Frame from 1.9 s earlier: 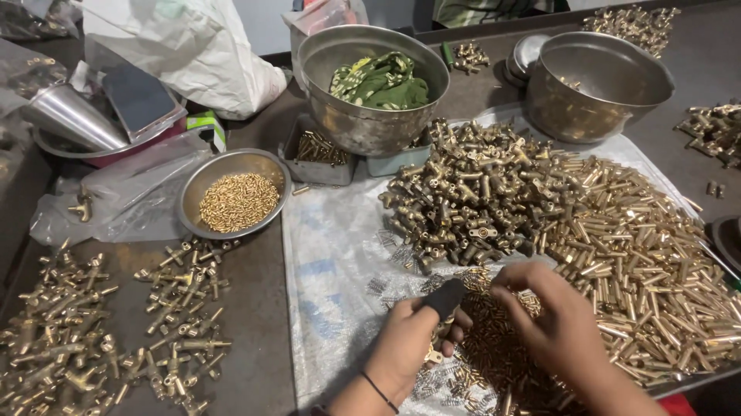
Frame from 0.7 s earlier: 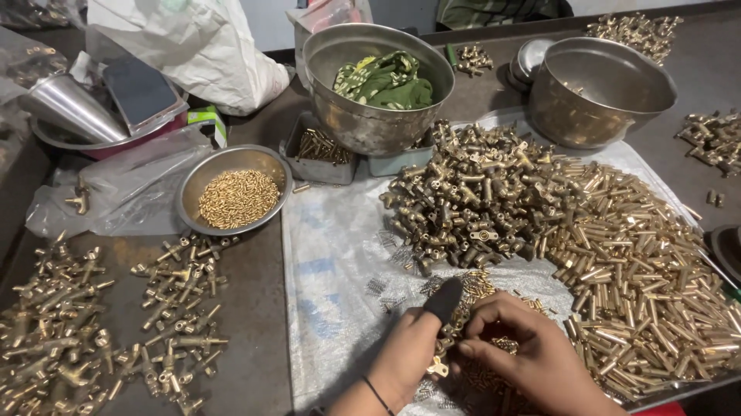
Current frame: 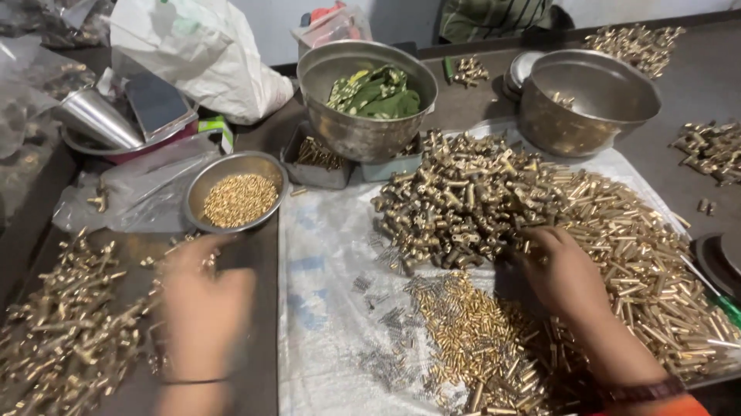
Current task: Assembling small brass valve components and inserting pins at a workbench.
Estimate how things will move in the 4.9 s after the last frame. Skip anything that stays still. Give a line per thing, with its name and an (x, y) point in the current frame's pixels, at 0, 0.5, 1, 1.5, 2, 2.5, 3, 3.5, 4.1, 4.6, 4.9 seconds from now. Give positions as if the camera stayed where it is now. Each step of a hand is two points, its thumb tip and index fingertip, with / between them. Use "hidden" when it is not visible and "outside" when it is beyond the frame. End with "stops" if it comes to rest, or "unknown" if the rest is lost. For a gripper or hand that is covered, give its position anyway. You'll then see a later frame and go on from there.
brass valve body: (531, 246) (428, 311) (432, 322) (436, 323) (433, 301) (447, 323) (462, 335) (461, 341) (444, 335) (433, 340) (442, 347)
brass pin: hidden hidden hidden hidden hidden (539, 259) (471, 323) hidden hidden hidden hidden
left hand: (238, 272)/(224, 238) (436, 322)/(442, 303) (429, 341)/(435, 306) (433, 346)/(438, 307) (438, 322)/(440, 308) (448, 351)/(460, 319) (460, 360)/(468, 349) (456, 322)/(466, 342) (443, 309)/(455, 325) (422, 310)/(428, 322) (433, 320)/(439, 334)
right hand: (519, 262)/(522, 237) (471, 301)/(471, 284) (461, 325)/(454, 309) (454, 345)/(447, 322) (552, 286)/(544, 269) (534, 274)/(534, 258) (490, 314)/(484, 303) (546, 282)/(541, 268) (506, 297)/(502, 282) (454, 344)/(449, 322) (461, 350)/(453, 317)

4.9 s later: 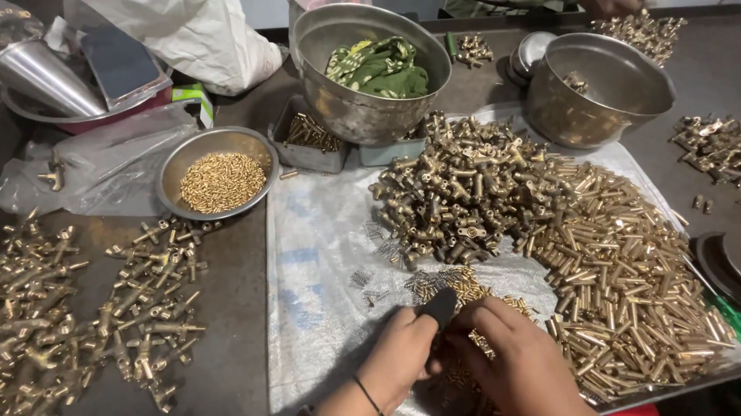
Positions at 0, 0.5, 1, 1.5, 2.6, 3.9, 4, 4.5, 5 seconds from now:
brass valve body: hidden (544, 208) (460, 302) (435, 319) (442, 309) (447, 320) (449, 319) (458, 327) (450, 311)
left hand: (433, 317)/(438, 331) (456, 311)/(463, 347) (456, 341)/(468, 305) (445, 329)/(457, 308) (445, 330)/(452, 304) (447, 342)/(449, 307) (447, 342)/(450, 305) (458, 354)/(471, 332) (460, 331)/(465, 305)
right hand: (464, 351)/(458, 317) (538, 228)/(549, 193) (493, 283)/(497, 260) (495, 335)/(488, 312) (527, 300)/(521, 270) (494, 368)/(483, 330) (491, 357)/(488, 328) (482, 326)/(478, 310) (555, 286)/(568, 264)

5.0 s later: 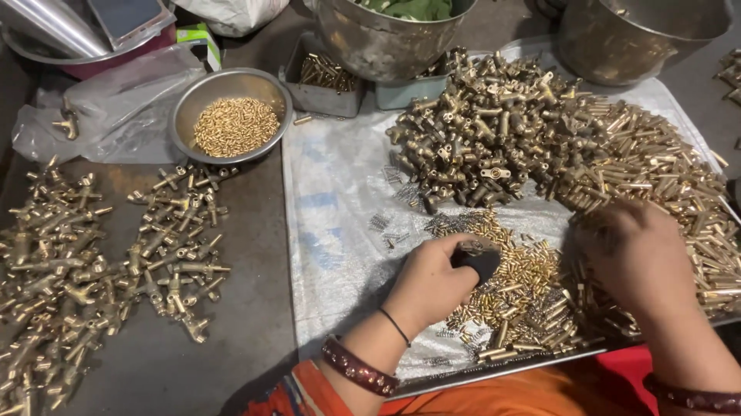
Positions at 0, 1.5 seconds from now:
left hand: (484, 267)/(489, 243) (479, 274)/(473, 243)
right hand: (584, 224)/(598, 202) (503, 274)/(495, 243)

